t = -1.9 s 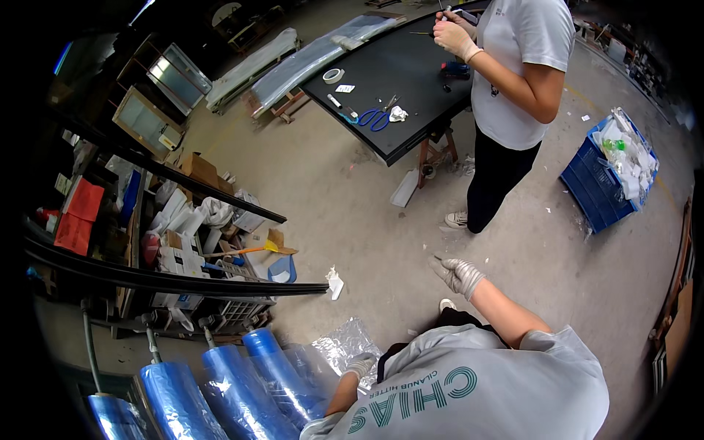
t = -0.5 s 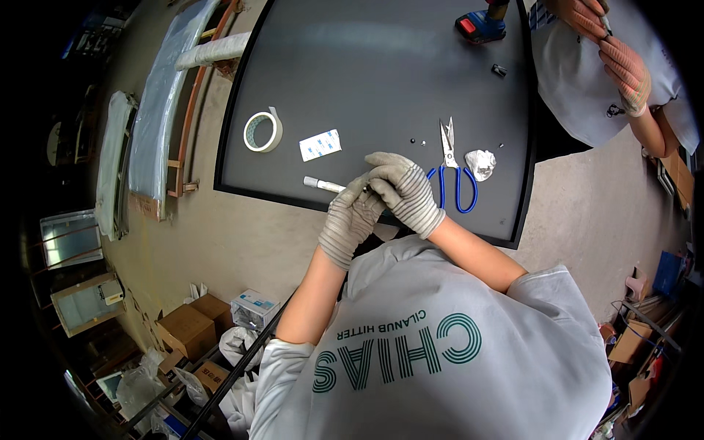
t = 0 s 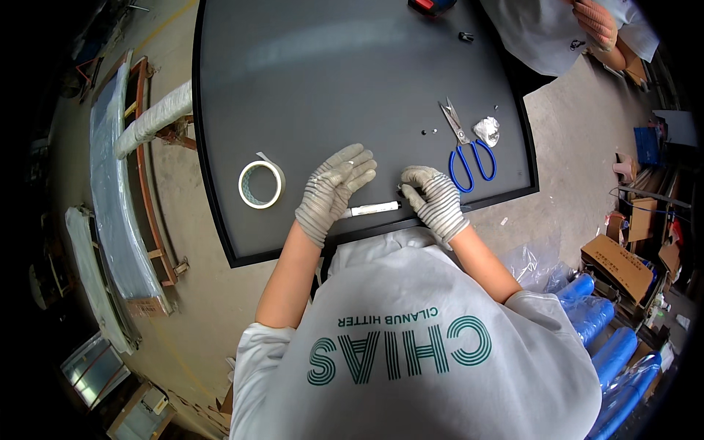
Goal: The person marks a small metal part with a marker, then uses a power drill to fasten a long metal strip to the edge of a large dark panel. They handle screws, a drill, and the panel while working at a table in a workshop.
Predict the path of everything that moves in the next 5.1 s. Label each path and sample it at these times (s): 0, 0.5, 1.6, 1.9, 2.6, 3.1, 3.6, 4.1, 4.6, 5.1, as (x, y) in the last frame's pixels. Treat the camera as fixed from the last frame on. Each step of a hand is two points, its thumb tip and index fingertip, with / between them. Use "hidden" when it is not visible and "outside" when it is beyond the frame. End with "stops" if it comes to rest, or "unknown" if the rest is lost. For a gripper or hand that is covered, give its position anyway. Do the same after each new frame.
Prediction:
white marker pen: (372, 209) (372, 209) (404, 195) (413, 191) (472, 204) (435, 216) (319, 285) (246, 346) (255, 351) (253, 352)
gray marker cap: (345, 212) (345, 212) (376, 207) hidden hidden hidden (306, 229) stops
small metal screw: hidden hidden hidden (357, 203) (357, 203) (314, 218) (249, 242) (214, 282) (217, 294) (219, 294)
left hand: (348, 163)/(360, 151) (356, 174)/(361, 169) (378, 220)/(376, 207) (386, 216)/(378, 234) (343, 218)/(340, 204) (362, 206)/(364, 207) (239, 241)/(257, 235) (206, 271)/(225, 278) (203, 287)/(225, 282) (206, 286)/(223, 285)
right hand: (408, 187)/(409, 180) (411, 200)/(416, 193) (410, 181)/(408, 192) (390, 187)/(389, 209) (475, 186)/(463, 202) (436, 198)/(423, 211) (289, 278)/(303, 258) (214, 314)/(223, 314) (223, 315)/(230, 317) (222, 318)/(227, 318)

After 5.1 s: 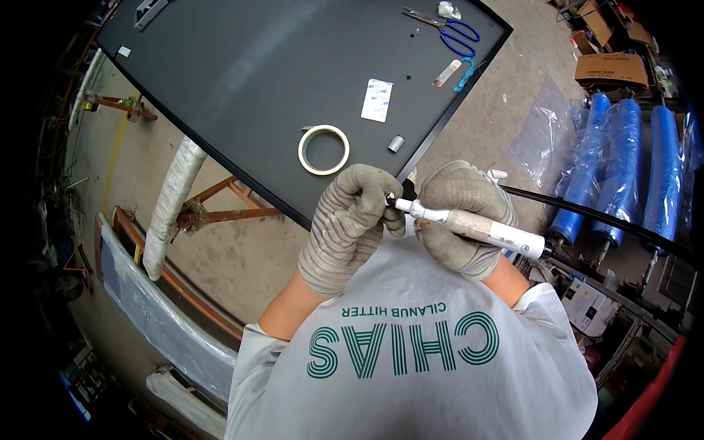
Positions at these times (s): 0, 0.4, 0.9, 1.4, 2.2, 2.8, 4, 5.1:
white marker pen: (473, 225) (473, 221) (470, 220) (472, 223) (470, 216) (472, 213) (474, 216) (471, 201)
small metal screw: (391, 198) (390, 195) (386, 194) (389, 194) (389, 193) (390, 193) (396, 191) (390, 178)
left hand: (371, 196)/(383, 196) (370, 192)/(380, 194) (369, 189)/(377, 192) (370, 190)/(379, 194) (371, 184)/(383, 188) (372, 187)/(382, 192) (384, 184)/(393, 183) (373, 170)/(389, 174)
right hand: (410, 228)/(419, 215) (408, 226)/(419, 215) (408, 226)/(415, 211) (413, 221)/(420, 216) (411, 207)/(422, 211) (415, 218)/(420, 209) (415, 218)/(418, 208) (414, 195)/(429, 197)

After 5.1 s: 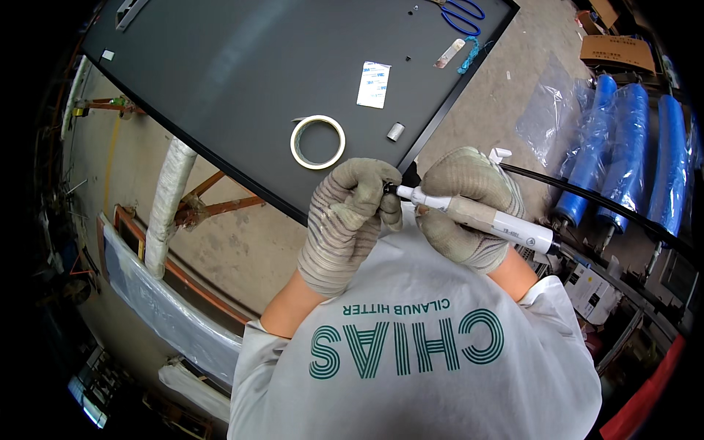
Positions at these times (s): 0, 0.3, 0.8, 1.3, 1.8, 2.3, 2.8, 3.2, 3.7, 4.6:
left hand: (369, 180)/(387, 179) (368, 177)/(390, 177) (363, 176)/(388, 177) (360, 177)/(389, 177) (363, 172)/(391, 173) (364, 169)/(389, 175) (365, 174)/(387, 175) (372, 180)/(384, 176) (361, 162)/(395, 176) (376, 177)/(384, 177)
right hand: (415, 207)/(432, 211) (417, 211)/(422, 202) (412, 209)/(420, 202) (407, 209)/(414, 197) (408, 207)/(417, 194) (406, 214)/(415, 205) (409, 216)/(413, 200) (411, 208)/(418, 207) (404, 213)/(411, 198) (411, 211)/(418, 200)

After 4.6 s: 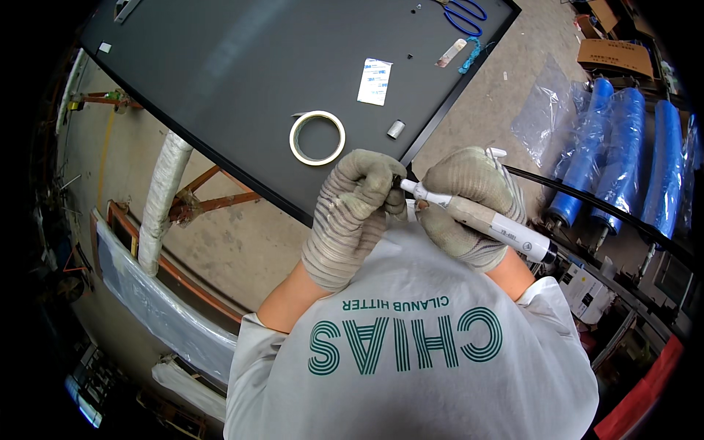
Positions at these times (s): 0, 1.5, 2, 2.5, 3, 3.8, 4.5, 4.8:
white marker pen: (476, 217) (480, 212) (482, 214) (476, 213) (485, 202) (482, 206) (484, 196) (468, 197)
small metal screw: (396, 180) (395, 178) (393, 178) (391, 178) (379, 173) (391, 171) (380, 164) (382, 163)
left hand: (382, 174)/(389, 174) (381, 176)/(379, 174) (377, 171)/(386, 168) (377, 172)/(385, 169) (357, 161)/(389, 165) (372, 161)/(399, 162) (357, 148)/(392, 161) (358, 141)/(391, 158)
right hand: (416, 209)/(423, 198) (414, 207)/(424, 192) (416, 209)/(425, 193) (415, 201)/(426, 197) (419, 211)/(429, 197) (428, 204)/(427, 191) (418, 207)/(423, 183) (409, 200)/(412, 183)

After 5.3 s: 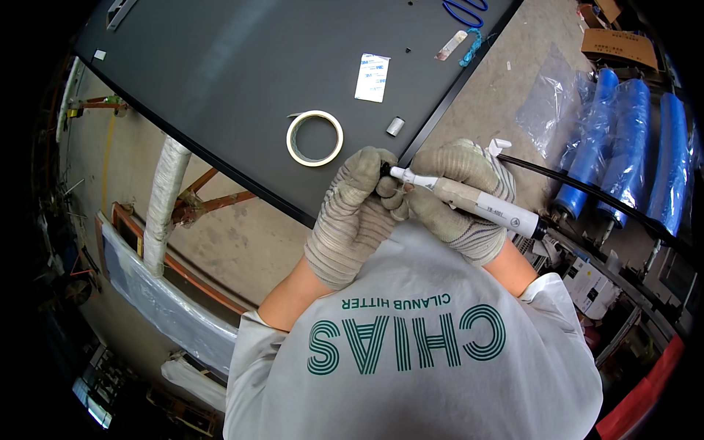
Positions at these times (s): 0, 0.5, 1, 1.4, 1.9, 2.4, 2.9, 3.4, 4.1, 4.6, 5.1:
white marker pen: (466, 198) (463, 187) (459, 193) (460, 198) (469, 208) (465, 211) (470, 211) (469, 211) (484, 204) (467, 213) (471, 213)
left hand: (362, 152)/(391, 166) (366, 154)/(386, 170) (365, 154)/(387, 169) (368, 156)/(381, 167) (370, 165)/(376, 175) (376, 167)/(379, 172) (372, 167)/(377, 167) (375, 165)/(379, 168) (365, 159)/(387, 176) (364, 159)/(394, 169) (371, 160)/(399, 171)
right hand: (404, 194)/(407, 185) (404, 186)/(405, 187) (400, 187)/(408, 190) (398, 189)/(407, 192) (409, 207)/(413, 194) (410, 209)/(414, 200) (413, 202)/(428, 202) (411, 203)/(425, 203) (419, 210)/(430, 196) (413, 203)/(424, 199) (414, 201)/(421, 195)

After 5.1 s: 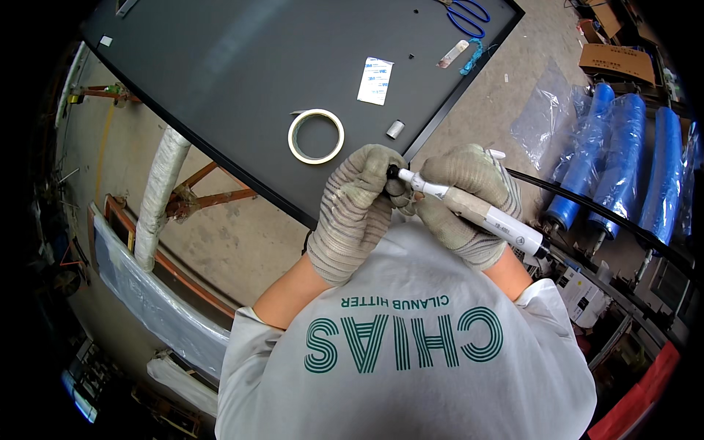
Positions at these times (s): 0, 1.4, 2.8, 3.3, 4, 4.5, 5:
white marker pen: (471, 208) (479, 223) (487, 207) (465, 224) (459, 232) stops
small metal screw: (393, 170) (398, 180) (404, 186) (404, 183) (398, 178) (386, 172) (392, 180)
left hand: (376, 154)/(401, 167) (384, 165)/(406, 176) (392, 175)/(406, 185) (392, 165)/(405, 178) (387, 165)/(400, 175) (373, 165)/(390, 173) (378, 168)/(394, 177)
right hand: (416, 195)/(423, 190) (425, 207)/(436, 210) (435, 204)/(431, 197) (413, 209)/(427, 202) (409, 205)/(416, 195) (409, 213)/(416, 196) (407, 215)/(412, 195)

